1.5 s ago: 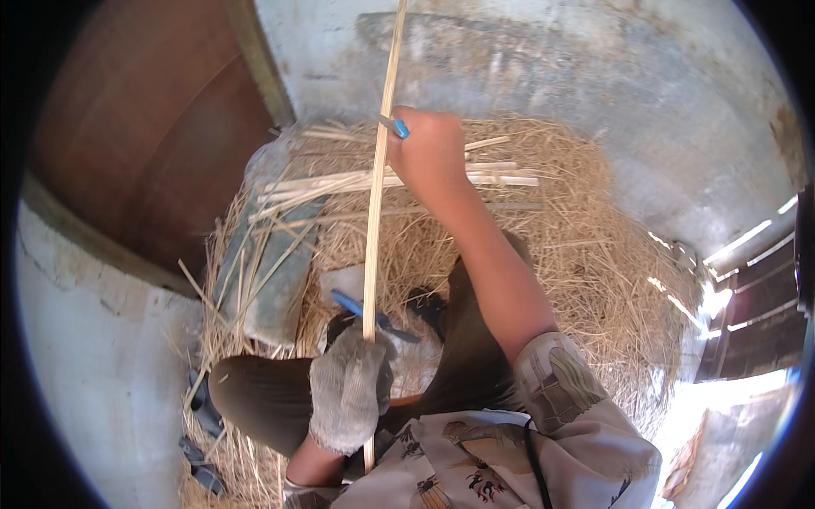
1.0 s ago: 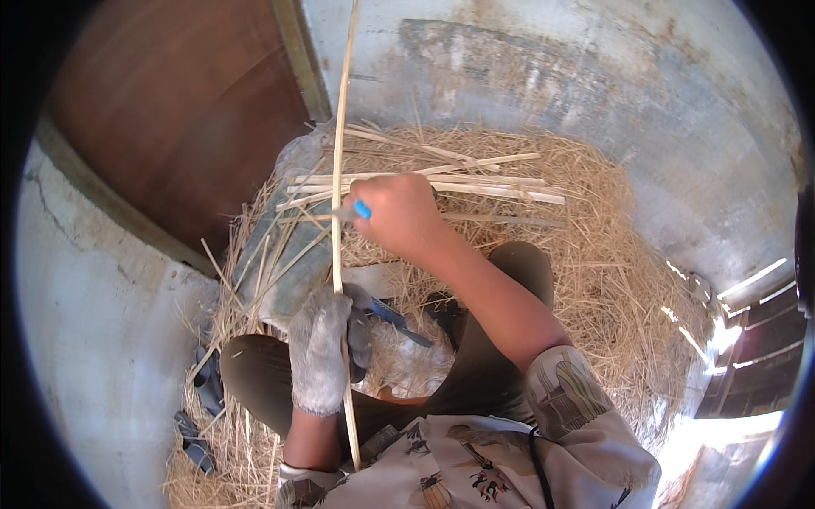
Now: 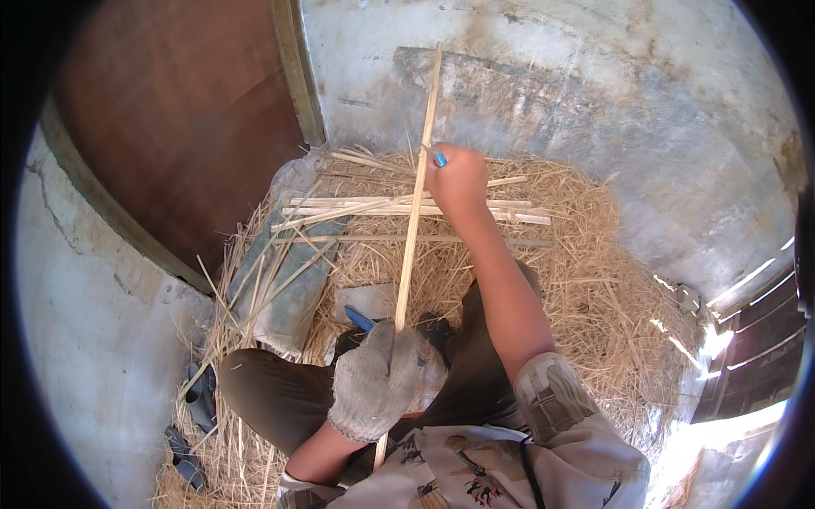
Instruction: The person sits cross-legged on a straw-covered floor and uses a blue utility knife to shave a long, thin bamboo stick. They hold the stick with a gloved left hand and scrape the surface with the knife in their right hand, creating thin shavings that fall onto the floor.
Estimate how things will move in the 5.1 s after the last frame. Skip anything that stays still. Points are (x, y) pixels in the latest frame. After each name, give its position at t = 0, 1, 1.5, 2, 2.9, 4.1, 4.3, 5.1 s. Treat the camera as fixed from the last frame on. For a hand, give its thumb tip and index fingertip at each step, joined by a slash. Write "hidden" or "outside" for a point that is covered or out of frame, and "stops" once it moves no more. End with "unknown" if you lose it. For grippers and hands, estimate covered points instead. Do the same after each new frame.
long thin bamboo stick: (410, 248) (480, 289) (339, 263) (344, 262) (380, 262) (444, 275) (459, 285) (367, 276)
blue utility knife: (442, 160) (527, 181) (395, 207) (377, 232) (416, 187) (496, 140) (521, 145) (438, 189)
left hand: (408, 340)/(403, 345) (424, 412)/(409, 405) (342, 277)/(357, 279) (351, 285)/(360, 291) (381, 312)/(382, 316) (422, 380)/(407, 382) (423, 400)/(408, 396) (372, 301)/(381, 311)
right hand: (429, 160)/(434, 162) (517, 159)/(518, 168) (371, 210)/(382, 204) (349, 233)/(357, 232) (398, 176)/(405, 181) (479, 133)/(482, 143) (509, 136)/(510, 148) (407, 144)/(418, 161)

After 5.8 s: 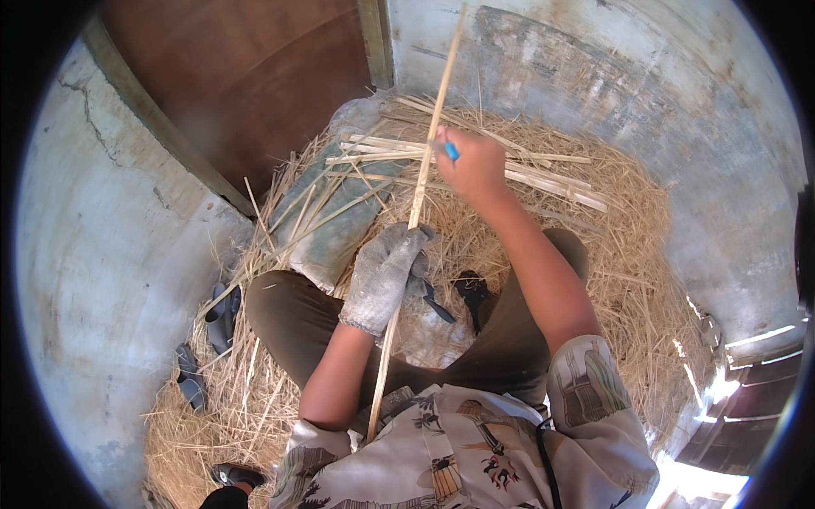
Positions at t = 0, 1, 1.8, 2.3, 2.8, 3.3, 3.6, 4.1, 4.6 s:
long thin bamboo stick: (415, 216) (420, 220) (400, 218) (388, 222) (407, 219) (401, 214) (420, 219) (442, 225) (507, 233)
blue utility knife: (457, 154) (460, 150) (440, 180) (429, 190) (452, 166) (449, 164) (472, 147) (506, 131) (597, 121)
left hand: (419, 236)/(429, 240) (424, 255)/(418, 260) (404, 248)/(398, 250) (394, 251)/(386, 252) (409, 256)/(401, 252) (405, 257)/(395, 250) (416, 274)/(406, 273) (425, 298)/(414, 295) (449, 344)/(434, 342)
right hand: (433, 136)/(443, 145) (434, 150)/(446, 149) (418, 188)/(423, 180) (410, 193)/(413, 192) (430, 172)/(435, 168) (432, 163)/(433, 165) (459, 143)/(459, 146) (491, 122)/(492, 126) (583, 114)/(584, 123)

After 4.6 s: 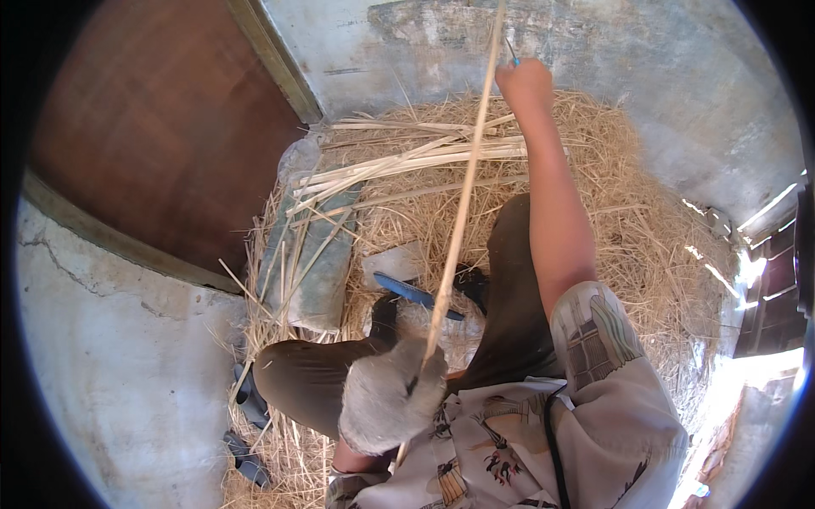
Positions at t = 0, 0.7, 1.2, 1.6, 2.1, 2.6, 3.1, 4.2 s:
long thin bamboo stick: (458, 229) (340, 243) (341, 239) (384, 225) (349, 231) (387, 222) (412, 244) (398, 275)
blue utility knife: (518, 71) (379, 199) (379, 193) (411, 137) (382, 184) (417, 129) (448, 111) (453, 133)
left hand: (440, 360)/(428, 361) (347, 284)/(367, 280) (354, 286)/(370, 287) (395, 296)/(413, 301) (362, 291)/(381, 294) (400, 299)/(413, 313) (420, 407)/(426, 399) (414, 402)/(415, 402)
right hand: (501, 71)/(507, 79) (357, 216)/(356, 205) (358, 197)/(359, 186) (386, 139)/(392, 138) (353, 196)/(362, 187) (388, 127)/(396, 129) (427, 106)/(434, 107) (424, 82)/(418, 99)

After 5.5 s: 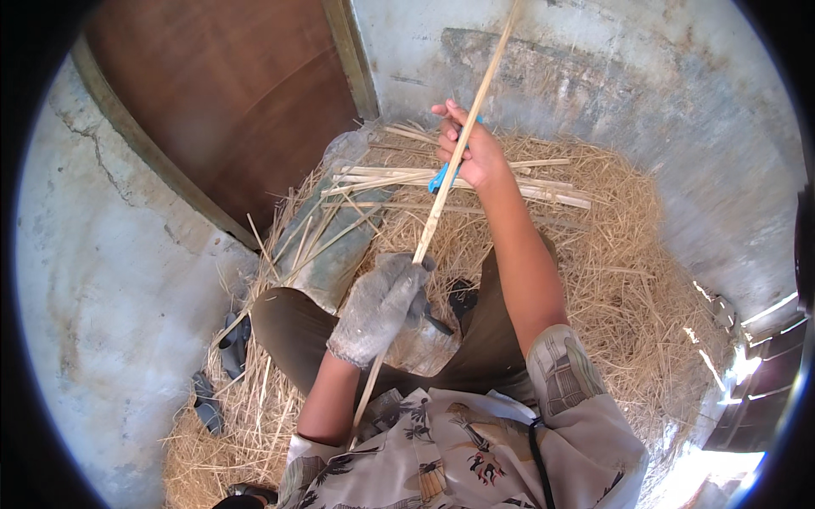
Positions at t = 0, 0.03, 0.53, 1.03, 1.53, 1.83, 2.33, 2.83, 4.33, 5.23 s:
long thin bamboo stick: (434, 216) (431, 217) (399, 206) (401, 208) (421, 200) (451, 204) (475, 215) (440, 221) (442, 241) (380, 242)
blue utility knife: (456, 155) (454, 160) (433, 165) (433, 163) (450, 159) (473, 153) (503, 141) (481, 144) (504, 132) (418, 182)
left hand: (417, 272)/(425, 275) (418, 264)/(427, 267) (389, 232)/(399, 240) (391, 234)/(403, 237) (406, 241)/(422, 247) (426, 255)/(435, 272) (445, 275)/(454, 287) (428, 257)/(443, 263) (423, 253)/(435, 257) (377, 234)/(387, 242)
right hand: (452, 100)/(433, 112) (455, 99)/(434, 110) (430, 118)/(405, 131) (419, 124)/(405, 136) (449, 107)/(432, 114) (495, 92)/(477, 93) (536, 88)/(520, 88) (482, 95)/(464, 100) (501, 92)/(486, 100) (398, 184)/(398, 180)

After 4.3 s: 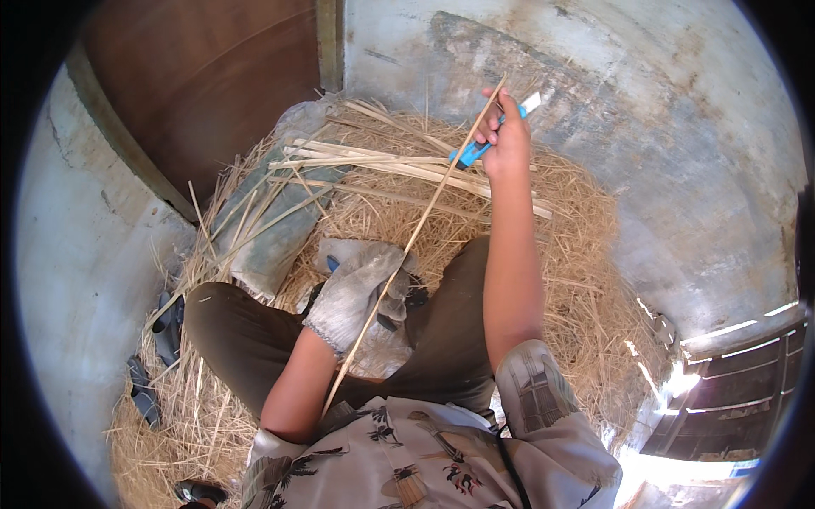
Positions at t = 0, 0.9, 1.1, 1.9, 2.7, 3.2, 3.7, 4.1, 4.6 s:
long thin bamboo stick: (411, 242) (342, 236) (352, 239) (385, 236) (417, 249) (371, 225) (403, 243) (440, 252) (393, 236)
blue utility knife: (494, 132) (389, 170) (410, 154) (462, 124) (507, 123) (422, 139) (466, 120) (521, 123) (470, 132)
left hand: (390, 254)/(403, 260) (340, 226)/(349, 237) (350, 231)/(359, 242) (376, 255)/(387, 273) (404, 291)/(397, 298) (355, 246)/(379, 265) (379, 263)/(392, 295) (402, 280)/(413, 317) (377, 252)/(399, 275)
right hand: (501, 91)/(483, 95) (367, 169)/(367, 165) (386, 152)/(392, 150) (442, 118)/(442, 129) (497, 116)/(497, 129) (400, 131)/(405, 131) (450, 118)/(453, 117) (513, 112)/(513, 123) (444, 97)/(431, 109)

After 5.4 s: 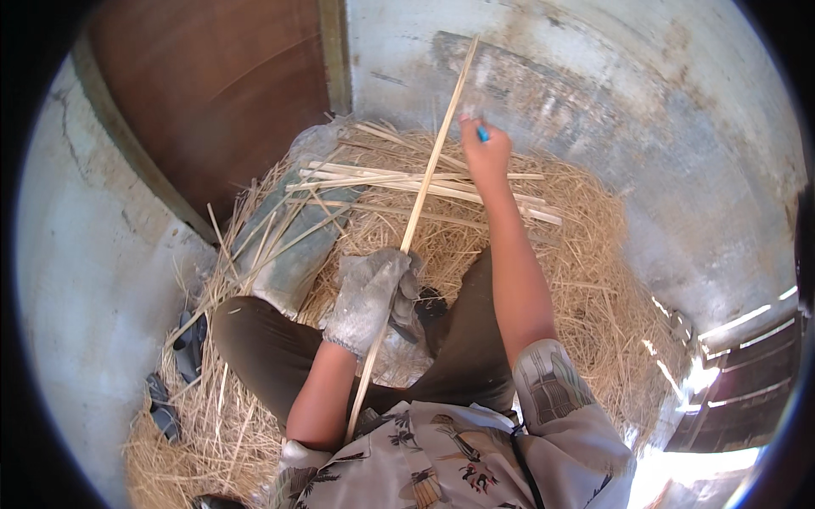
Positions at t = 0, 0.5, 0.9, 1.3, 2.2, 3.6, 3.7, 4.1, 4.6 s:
long thin bamboo stick: (409, 235) (372, 223) (403, 217) (409, 211) (466, 228) (401, 257) (401, 258) (350, 247) (349, 242)
blue utility knife: (483, 134) (396, 193) (433, 166) (436, 163) (510, 136) (464, 143) (460, 143) (396, 196) (382, 206)
left hand: (403, 258)/(415, 270) (366, 248)/(381, 263) (393, 262)/(405, 278) (395, 266)/(407, 279) (436, 301)/(441, 324) (401, 277)/(404, 292) (406, 267)/(408, 281) (356, 253)/(357, 259) (357, 257)/(359, 266)
right hand: (463, 119)/(458, 130) (371, 180)/(379, 185) (413, 152)/(416, 151) (415, 156)/(430, 150) (498, 118)/(496, 133) (434, 120)/(441, 133) (434, 134)/(443, 142) (372, 200)/(373, 195) (368, 204)/(372, 203)

